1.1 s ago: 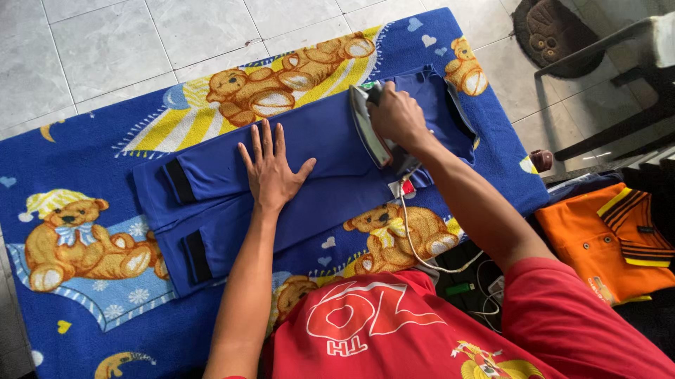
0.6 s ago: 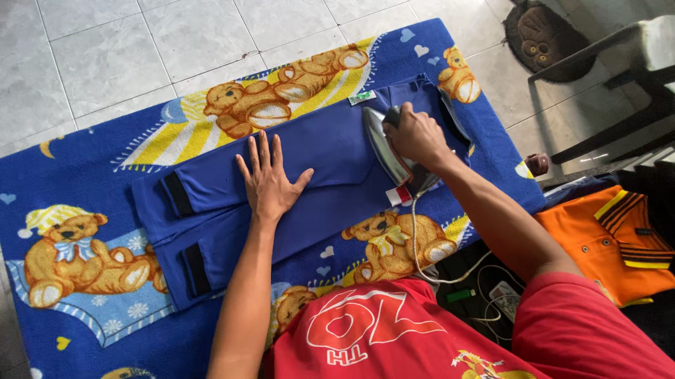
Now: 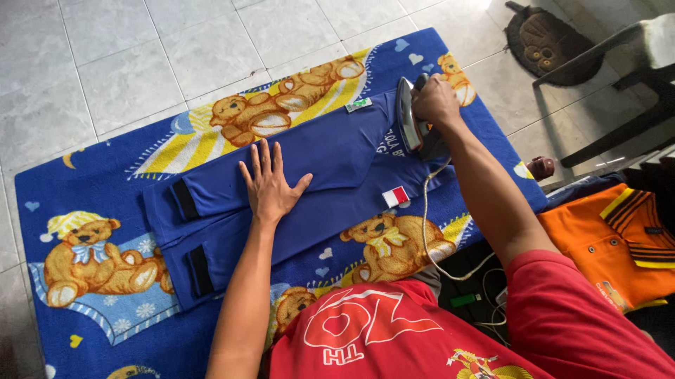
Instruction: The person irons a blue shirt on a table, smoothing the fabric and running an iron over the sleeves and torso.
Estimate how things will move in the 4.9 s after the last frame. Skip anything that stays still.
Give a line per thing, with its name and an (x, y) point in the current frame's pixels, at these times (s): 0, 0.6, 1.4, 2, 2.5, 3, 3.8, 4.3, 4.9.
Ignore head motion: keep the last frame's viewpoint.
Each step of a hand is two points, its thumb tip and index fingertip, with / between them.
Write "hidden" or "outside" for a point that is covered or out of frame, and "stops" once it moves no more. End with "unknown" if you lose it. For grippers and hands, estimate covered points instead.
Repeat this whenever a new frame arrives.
black and silver clothes iron: (419, 119) (515, 112) (516, 123) (517, 119) stops
left hand: (310, 176)/(273, 142) (329, 170)/(309, 141) (395, 188)/(392, 160) (368, 169)/(351, 140) (364, 170)/(350, 135) (371, 166)/(353, 129) (374, 170)/(365, 134) (374, 181)/(373, 150) (381, 194)/(377, 158)
right hand: (412, 91)/(434, 87) (557, 70)/(539, 100) (527, 139)/(520, 136) (541, 131)/(524, 128) (450, 108)/(454, 107) (413, 85)/(415, 85) (373, 126)/(383, 88) (378, 115)/(383, 86) (372, 135)/(386, 94)

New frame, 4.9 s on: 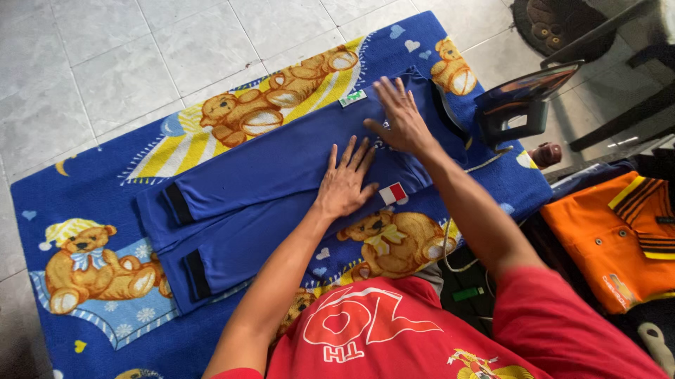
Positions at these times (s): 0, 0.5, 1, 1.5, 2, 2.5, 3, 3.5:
black and silver clothes iron: (520, 103) (520, 103) (398, 104) (388, 112) (405, 112) (410, 109) (406, 118) (344, 145)
left hand: (376, 185)/(370, 149) (365, 171)/(365, 146) (357, 168)/(333, 129) (359, 166)/(334, 119) (361, 168)/(334, 122) (360, 169)/(331, 122) (362, 178)/(333, 127) (272, 178)/(241, 154)
right hand: (364, 125)/(377, 82) (521, 108)/(537, 117) (388, 71)/(409, 51) (386, 81)/(392, 69) (403, 84)/(410, 59) (405, 81)/(424, 57) (404, 85)/(421, 59) (329, 121)/(334, 98)

